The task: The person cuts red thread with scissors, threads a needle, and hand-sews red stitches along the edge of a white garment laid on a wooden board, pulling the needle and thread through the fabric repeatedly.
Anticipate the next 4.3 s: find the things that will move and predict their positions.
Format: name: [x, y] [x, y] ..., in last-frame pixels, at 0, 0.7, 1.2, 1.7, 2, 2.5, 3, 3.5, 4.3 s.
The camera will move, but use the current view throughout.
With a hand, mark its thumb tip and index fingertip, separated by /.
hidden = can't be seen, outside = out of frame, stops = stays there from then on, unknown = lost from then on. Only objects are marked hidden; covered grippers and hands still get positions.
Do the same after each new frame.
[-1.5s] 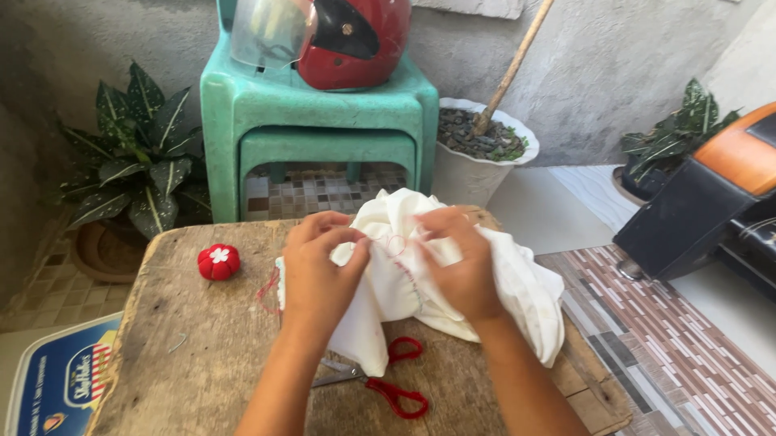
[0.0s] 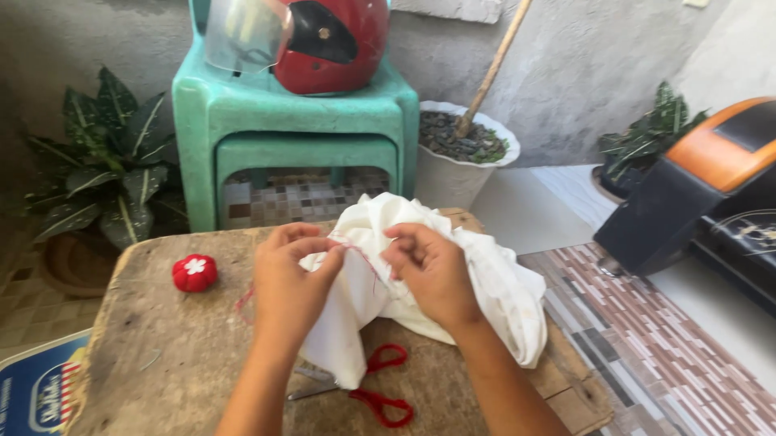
sewing needle with red thread: [386, 249] [370, 252] [371, 254] [505, 205] [370, 252] [452, 212] [473, 221] [389, 259] [367, 279]
left hand: [340, 252]/[334, 245] [364, 261]/[361, 253] [370, 260]/[363, 252] [336, 250]/[330, 246] [359, 258]/[354, 251] [355, 259]/[349, 254] [329, 251]/[323, 248] [359, 270]/[355, 264] [356, 276]/[350, 268]
right hand: [395, 252]/[394, 236] [376, 262]/[374, 249] [379, 262]/[381, 252] [497, 202]/[496, 196] [381, 263]/[381, 249] [455, 219]/[450, 223] [467, 216]/[468, 214] [390, 258]/[391, 257] [375, 287]/[378, 280]

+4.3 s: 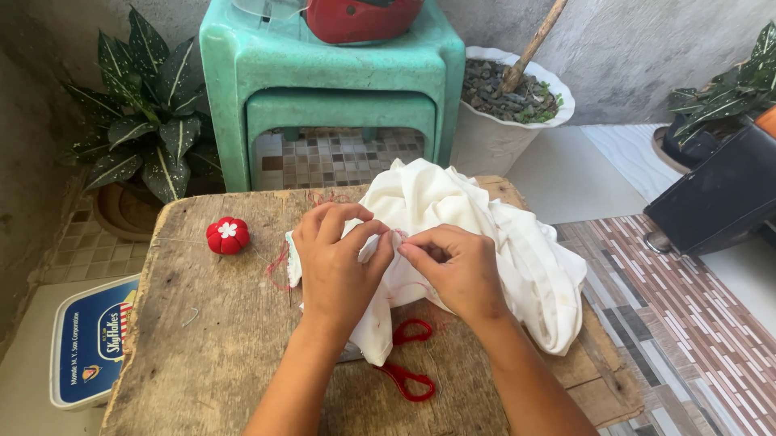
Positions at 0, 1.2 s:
left hand: [388, 238]/[382, 230] [399, 248]/[399, 232]
right hand: [406, 249]/[409, 242] [417, 233]/[412, 236]

